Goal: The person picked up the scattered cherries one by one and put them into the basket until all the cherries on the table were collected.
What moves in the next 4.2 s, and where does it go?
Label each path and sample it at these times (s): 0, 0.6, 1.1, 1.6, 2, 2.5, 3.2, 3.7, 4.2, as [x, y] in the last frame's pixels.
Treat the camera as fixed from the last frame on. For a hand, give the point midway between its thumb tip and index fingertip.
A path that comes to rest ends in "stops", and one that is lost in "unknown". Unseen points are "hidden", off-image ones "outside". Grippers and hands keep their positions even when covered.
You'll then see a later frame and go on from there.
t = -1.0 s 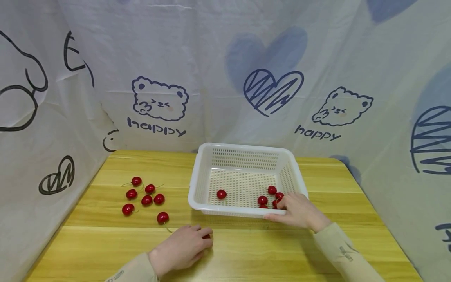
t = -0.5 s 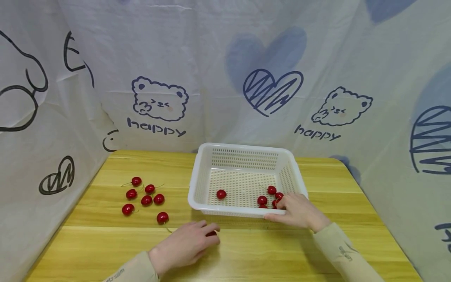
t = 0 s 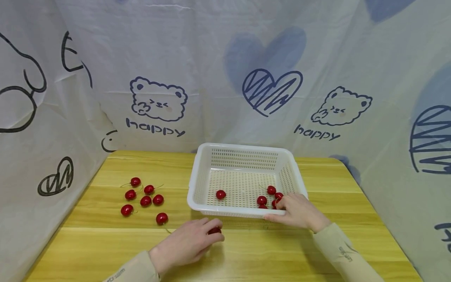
red cherry: [215, 230] [218, 212] [217, 191] [219, 183] [217, 178] [215, 179] hidden hidden [206, 197]
left hand: [216, 237] [225, 218] [226, 195] [222, 181] [220, 176] [219, 176] [218, 176] [216, 173] [203, 177]

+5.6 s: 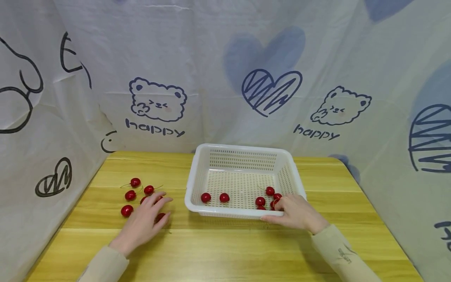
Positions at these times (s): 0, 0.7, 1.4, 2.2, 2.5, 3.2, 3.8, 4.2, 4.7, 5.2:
red cherry: [161, 218] [162, 220] [163, 221] [164, 220] [164, 216] [166, 205] [173, 189] [181, 180] [199, 176] [214, 177]
left hand: [173, 203] [174, 211] [173, 217] [173, 216] [172, 214] [174, 202] [179, 187] [187, 179] [202, 174] [216, 175]

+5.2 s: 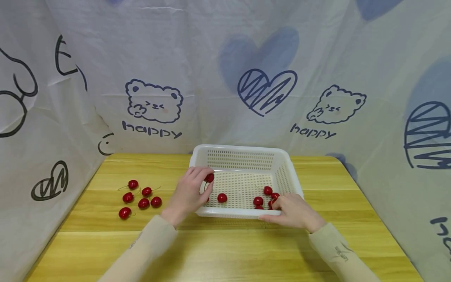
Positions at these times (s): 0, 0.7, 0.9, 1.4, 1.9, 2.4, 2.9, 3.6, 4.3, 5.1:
red cherry: [209, 177] [222, 182] [221, 185] [220, 186] [213, 194] stops
left hand: [213, 175] [225, 181] [225, 183] [225, 184] [225, 182] [224, 182] [207, 178] [163, 175] [142, 192] [141, 206]

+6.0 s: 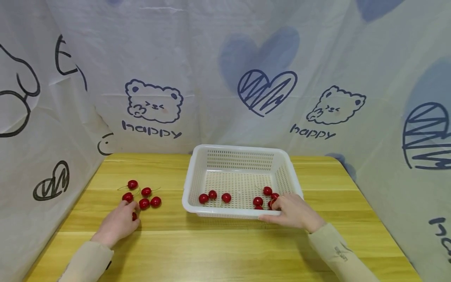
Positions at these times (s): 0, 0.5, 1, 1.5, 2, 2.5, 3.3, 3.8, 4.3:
red cherry: [133, 216] [133, 216] [133, 217] [132, 213] [131, 208] [133, 203] [140, 193] [156, 176] [179, 171]
left hand: [142, 212] [142, 215] [141, 215] [139, 212] [140, 207] [141, 203] [149, 190] [164, 172] [187, 166]

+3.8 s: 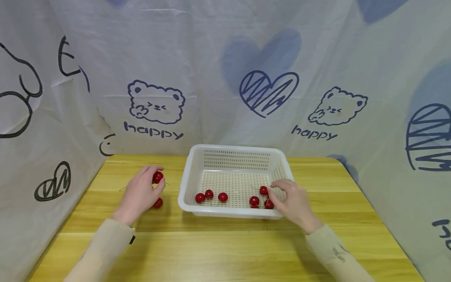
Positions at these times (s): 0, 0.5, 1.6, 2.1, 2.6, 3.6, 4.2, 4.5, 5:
red cherry: [158, 177] [182, 172] [206, 177] [207, 178] [213, 193] stops
left hand: [166, 173] [189, 167] [211, 171] [211, 173] [212, 174] [198, 170] [171, 173] [154, 175] [141, 179]
right hand: [265, 187] [281, 175] stops

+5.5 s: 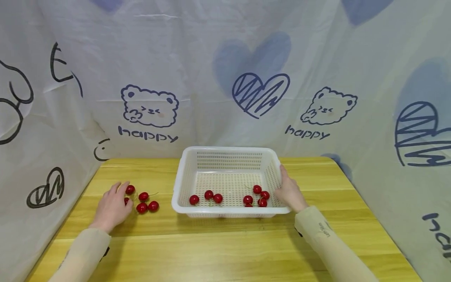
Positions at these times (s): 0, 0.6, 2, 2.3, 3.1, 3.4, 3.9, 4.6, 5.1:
red cherry: [130, 190] [130, 190] hidden hidden [132, 200] [131, 202] [130, 200] [139, 191] [152, 180]
left hand: [135, 189] [137, 191] [139, 192] [139, 193] [139, 199] [140, 199] [139, 194] [147, 186] [163, 178]

